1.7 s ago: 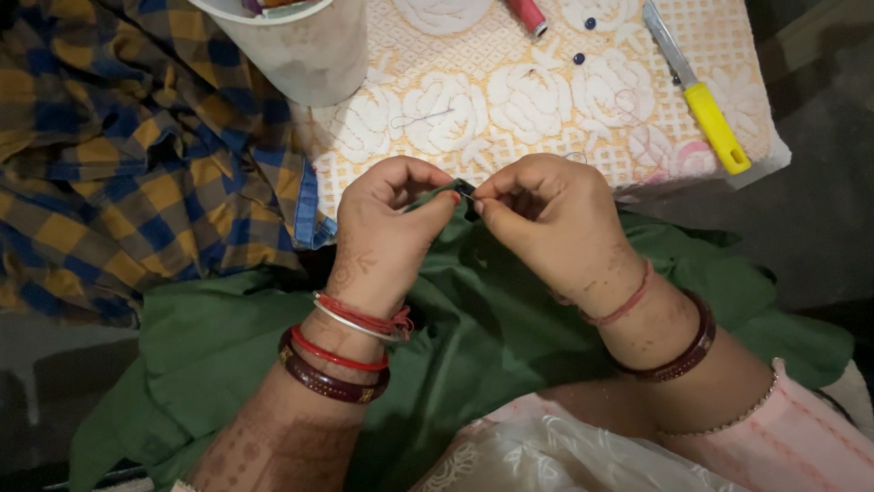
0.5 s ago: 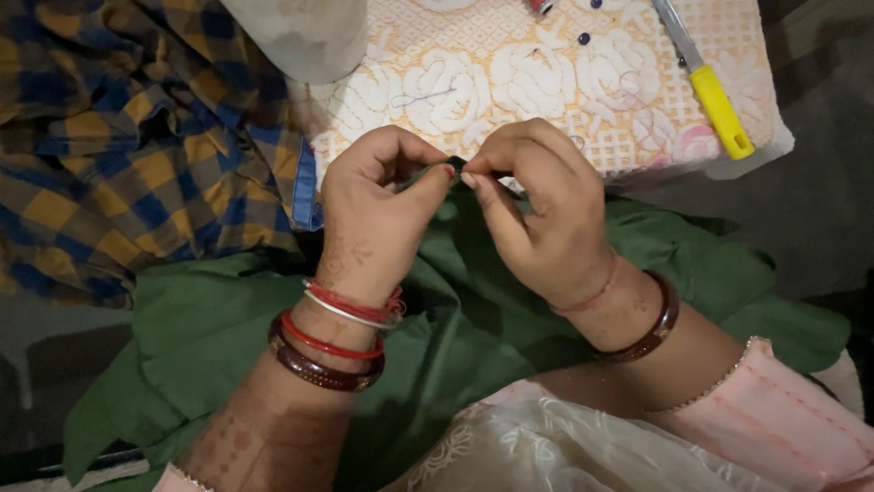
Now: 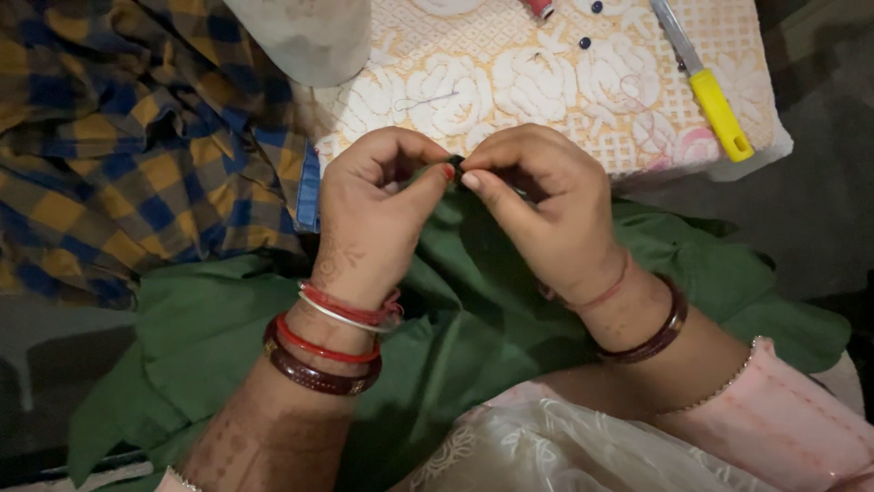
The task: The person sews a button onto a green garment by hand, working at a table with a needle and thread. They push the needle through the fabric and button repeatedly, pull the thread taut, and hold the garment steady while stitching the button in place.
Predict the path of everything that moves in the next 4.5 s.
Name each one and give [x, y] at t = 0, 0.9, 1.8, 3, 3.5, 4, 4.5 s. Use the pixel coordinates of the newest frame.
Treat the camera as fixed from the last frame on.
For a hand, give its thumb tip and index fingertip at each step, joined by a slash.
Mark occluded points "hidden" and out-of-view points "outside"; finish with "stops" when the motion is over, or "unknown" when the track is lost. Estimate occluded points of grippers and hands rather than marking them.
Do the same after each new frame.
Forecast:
green shirt: [457, 317] [452, 324] [464, 320] [475, 328] stops
small dark button: [455, 164] [476, 203] [484, 215] stops
threaded sewing needle: hidden [474, 178] [685, 64] [503, 205] [501, 210] [507, 208] hidden
left hand: [446, 172]/[443, 161] [460, 205]/[465, 190] [465, 217]/[471, 203] [474, 217]/[485, 200] [483, 228]/[479, 196] stops
right hand: [473, 179]/[478, 162] [497, 177]/[482, 175] [762, 24]/[754, 35] [518, 203]/[500, 195] [520, 213]/[504, 205] stops

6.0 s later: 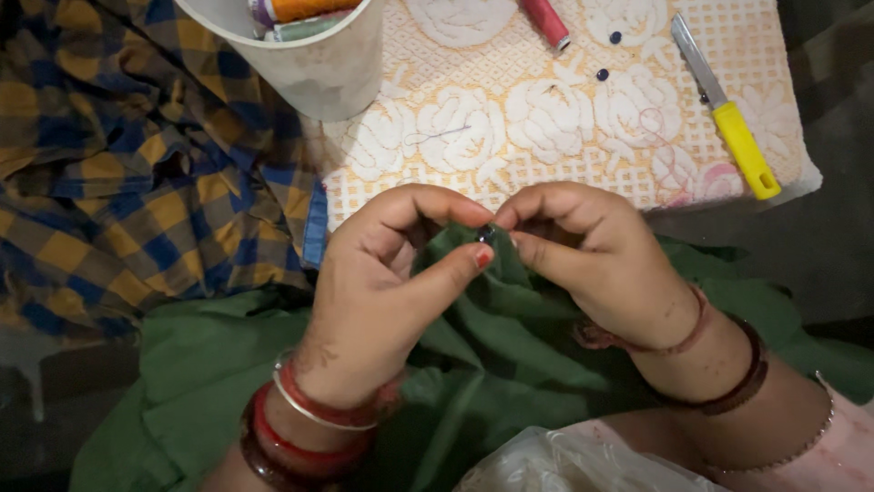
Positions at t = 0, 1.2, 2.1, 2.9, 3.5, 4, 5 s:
green shirt: [478, 362] [329, 355] [331, 419] [318, 439] [321, 405] [327, 393] [333, 392]
small dark button: [486, 234] hidden hidden [571, 349] [574, 371] [577, 389] [583, 388]
threaded sewing needle: hidden hidden [589, 348] [566, 318] [576, 335] hidden hidden
left hand: [480, 257]/[478, 220] [477, 258]/[483, 255] [537, 345]/[540, 324] [549, 373]/[554, 339] [573, 393]/[564, 375] [579, 404]/[547, 394] [593, 398]/[560, 378]
right hand: [515, 244]/[503, 232] [529, 307]/[532, 302] [625, 359]/[626, 341] [583, 324]/[580, 314] [588, 346]/[585, 334] [591, 372]/[592, 363] [596, 375]/[597, 370]

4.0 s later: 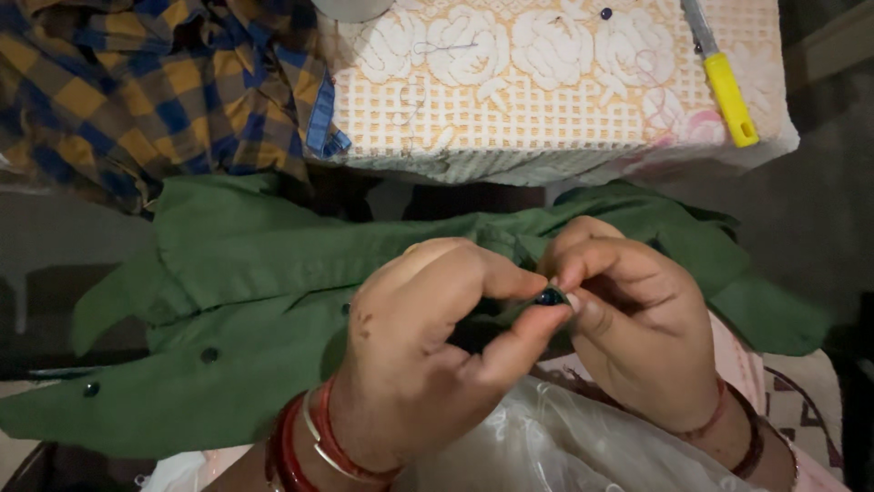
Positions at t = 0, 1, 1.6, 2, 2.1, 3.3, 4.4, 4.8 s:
green shirt: [314, 287] [319, 290] [322, 291] [320, 290] [320, 291] [456, 276] [445, 268] [458, 279]
small dark button: [549, 297] [555, 299] [551, 292] [545, 283] [539, 273] hidden hidden hidden
left hand: [550, 314]/[520, 295] [563, 310]/[534, 286] [564, 306]/[540, 278] [531, 300]/[528, 280] [521, 283]/[520, 265] [473, 92]/[474, 106] [441, 125]/[438, 121] [450, 130]/[448, 118]
right hand: [565, 304]/[567, 296] [569, 308]/[571, 304] [578, 299]/[614, 269] [573, 284]/[607, 266] [560, 271]/[583, 252] [503, 78]/[499, 68] outside [494, 125]/[496, 114]

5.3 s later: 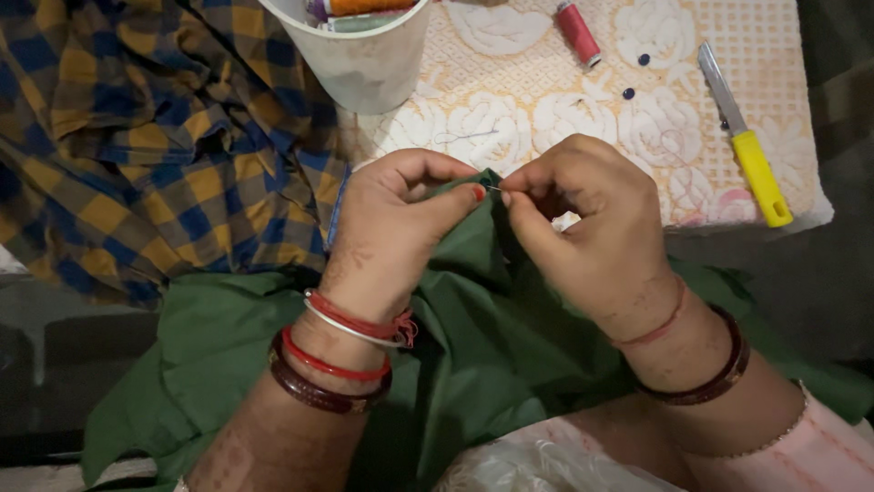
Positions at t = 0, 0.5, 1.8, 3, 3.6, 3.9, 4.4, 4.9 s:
small dark button: hidden hidden [490, 197] [507, 217] [509, 236] [511, 241] [501, 218] [503, 215]
threaded sewing needle: [494, 189] [485, 189] hidden [507, 202] [509, 206] [510, 208] [511, 211] [516, 219]
left hand: [475, 193]/[474, 179] [478, 188]/[470, 178] [471, 207]/[475, 195] [487, 224]/[491, 209] [490, 238]/[495, 225] [493, 244]/[502, 230] [488, 224]/[493, 203] [487, 226]/[497, 203]
right hand: [516, 195]/[516, 187] [501, 197]/[497, 177] [511, 201]/[515, 155] [525, 179]/[505, 183] [854, 46]/[844, 65] [812, 17]/[798, 27] [525, 217]/[508, 202] [526, 226]/[516, 211]

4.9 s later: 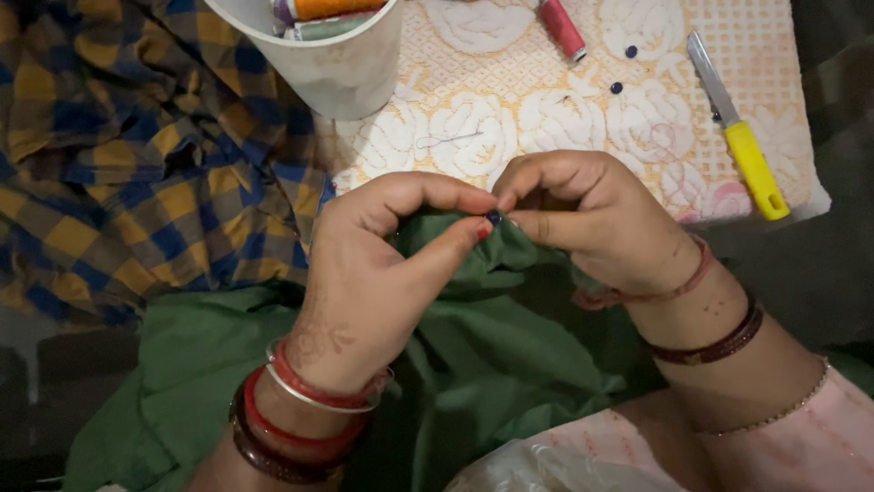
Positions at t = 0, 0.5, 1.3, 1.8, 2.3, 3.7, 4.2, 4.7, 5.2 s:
small dark button: [493, 217] [494, 216] [490, 205] [492, 201] [475, 189] [486, 203] [484, 205] [488, 210] [489, 212]
left hand: [476, 229]/[486, 205] [476, 230]/[483, 206] [476, 216]/[479, 196] [479, 213]/[481, 193] [462, 204]/[459, 180] [475, 219]/[468, 193] [471, 218]/[463, 196] [476, 225]/[469, 203] [479, 224]/[472, 203]

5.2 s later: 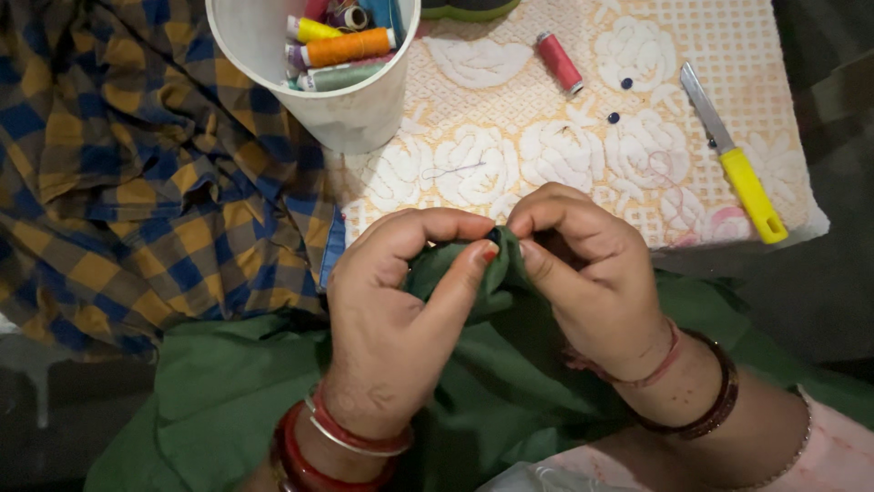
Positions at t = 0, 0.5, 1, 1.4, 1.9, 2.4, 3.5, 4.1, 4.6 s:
small dark button: [493, 236] [490, 237] [491, 241] [493, 242] [493, 242] [494, 262] [498, 257] [505, 260] [507, 266]
left hand: [484, 249]/[476, 228] [479, 250]/[473, 229] [479, 254]/[472, 233] [484, 254]/[477, 233] [486, 258]/[473, 219] [476, 263]/[482, 248] [492, 279]/[485, 253] [496, 277]/[488, 257] [490, 280]/[489, 261]
right hand: [516, 253]/[514, 238] [516, 252]/[511, 243] [512, 256]/[511, 247] [513, 256]/[511, 248] [515, 258]/[513, 246] [521, 254]/[514, 242] [520, 262]/[513, 250] [525, 263]/[520, 257] [533, 271]/[523, 259]

